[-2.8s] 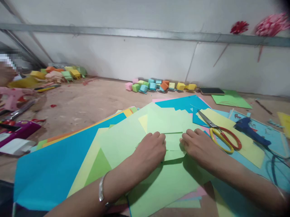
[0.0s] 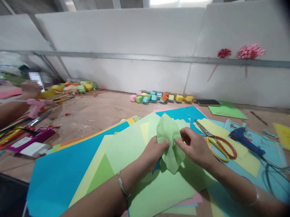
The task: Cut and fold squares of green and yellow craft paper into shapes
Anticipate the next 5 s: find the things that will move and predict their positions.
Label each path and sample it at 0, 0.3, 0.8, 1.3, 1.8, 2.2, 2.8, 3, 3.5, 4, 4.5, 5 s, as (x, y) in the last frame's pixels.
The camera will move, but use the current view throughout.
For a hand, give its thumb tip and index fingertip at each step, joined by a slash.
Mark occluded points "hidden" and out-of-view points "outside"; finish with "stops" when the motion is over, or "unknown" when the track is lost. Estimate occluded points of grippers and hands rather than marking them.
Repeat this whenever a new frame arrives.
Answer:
light green folded paper piece: (171, 144) (168, 145) (169, 147) (169, 147) (165, 145) (167, 153) (172, 157) (172, 161) (172, 165) (177, 154) (171, 159) (175, 158)
left hand: (175, 141)/(175, 140) (165, 147)/(168, 141) (171, 144)/(173, 141) (170, 144)/(171, 140) (167, 138)/(166, 137) (167, 140)/(167, 139) (168, 145)/(171, 147) (167, 147)/(174, 148) (170, 142)/(171, 138) (172, 144)/(169, 137) (172, 144)/(172, 143) (173, 143)/(172, 142)
right hand: (176, 139)/(183, 141) (176, 138)/(184, 143) (174, 141)/(181, 144) (176, 141)/(177, 143) (172, 145)/(168, 145) (175, 144)/(171, 146) (175, 145)/(172, 145) (173, 147)/(172, 148) (172, 145)/(171, 148) (177, 136)/(176, 136) (172, 143)/(173, 145) (175, 143)/(172, 142)

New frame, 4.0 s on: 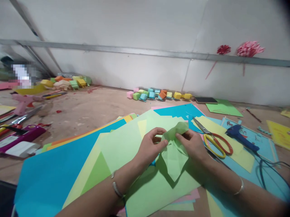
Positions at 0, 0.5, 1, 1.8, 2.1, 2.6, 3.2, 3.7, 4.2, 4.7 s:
light green folded paper piece: (175, 152) (169, 157) (173, 156) (176, 164) (175, 168) (175, 170) (175, 168) (172, 167) (173, 170) (168, 172)
left hand: (170, 142)/(167, 135) (170, 141)/(170, 140) (171, 140)/(170, 140) (172, 139)/(169, 142) (172, 145)/(170, 146) (166, 150)/(171, 146) (166, 149)/(170, 145) (168, 148)/(170, 149) (168, 150)/(171, 151) (163, 152)/(169, 155)
right hand: (176, 133)/(174, 133) (170, 140)/(171, 143) (173, 140)/(170, 140) (178, 143)/(175, 144) (185, 152)/(178, 149) (182, 152)/(177, 154) (180, 150)/(173, 149) (176, 146)/(176, 152) (177, 148)/(178, 156) (177, 151)/(178, 158)

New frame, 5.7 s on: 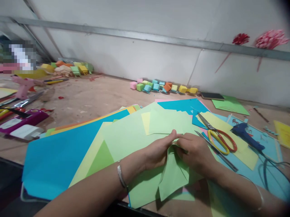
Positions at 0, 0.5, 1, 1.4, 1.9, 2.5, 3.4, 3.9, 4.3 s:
light green folded paper piece: (174, 169) (179, 130) (172, 128) (172, 127) (172, 128) (172, 127) (171, 129) (171, 129) (174, 133)
left hand: (176, 129)/(190, 139) (161, 118)/(178, 129) (176, 138)/(173, 125) (171, 135)/(173, 129) (169, 132)/(173, 131) (168, 132)/(171, 129) (166, 133)/(170, 130) (166, 136)/(169, 132) (164, 137)/(170, 138)
right hand: (180, 143)/(179, 152) (184, 133)/(187, 137) (177, 135)/(184, 143) (182, 135)/(180, 133) (176, 136)/(172, 134) (177, 132)/(177, 133) (175, 136)/(174, 137) (174, 138)/(171, 138) (172, 140)/(173, 134)

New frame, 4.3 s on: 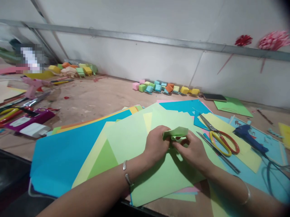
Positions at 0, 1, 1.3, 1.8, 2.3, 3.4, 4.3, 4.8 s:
light green folded paper piece: (175, 134) (177, 136) (177, 135) (174, 133) (173, 134) (180, 134) (184, 133) (186, 135)
left hand: (166, 137)/(172, 139) (173, 137)/(177, 135) (172, 135)/(178, 133) (168, 136)/(172, 133) (170, 134)/(175, 137) (174, 138)/(174, 136) (171, 137)/(179, 132) (180, 148)/(186, 137)
right hand: (174, 140)/(174, 135) (179, 138)/(176, 137) (176, 139)/(175, 137) (176, 137)/(176, 134) (177, 136)/(175, 138) (181, 134)/(180, 136) (181, 132)/(182, 131) (180, 136)/(180, 130)

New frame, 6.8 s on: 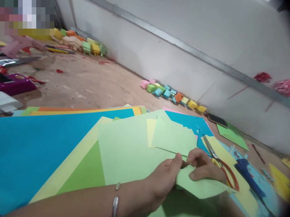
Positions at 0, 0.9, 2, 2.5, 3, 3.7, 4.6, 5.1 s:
light green folded paper piece: (196, 183) (194, 183) (192, 184) (193, 184) (195, 170) (192, 170) (186, 162) (185, 162)
left hand: (187, 153)/(192, 168) (187, 151)/(193, 182) (182, 148)/(194, 185) (181, 149)/(191, 184) (182, 149)/(195, 178) (185, 152)/(188, 172) (177, 159)/(178, 162) (176, 162)/(178, 164)
right hand: (192, 176)/(188, 163) (193, 184)/(191, 180) (194, 180)/(191, 175) (190, 183)/(188, 181) (190, 163)/(189, 163) unknown

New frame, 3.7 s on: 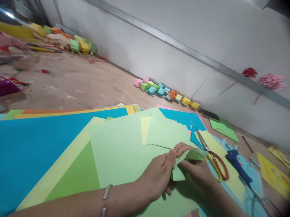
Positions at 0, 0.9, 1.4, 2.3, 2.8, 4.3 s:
light green folded paper piece: (184, 163) (179, 156) (178, 156) (177, 155) (176, 150) (170, 151)
left hand: (176, 146)/(181, 165) (170, 154)/(171, 157) (169, 156)/(171, 159) (177, 148)/(170, 149) (167, 158)/(174, 150) (159, 147)/(167, 148)

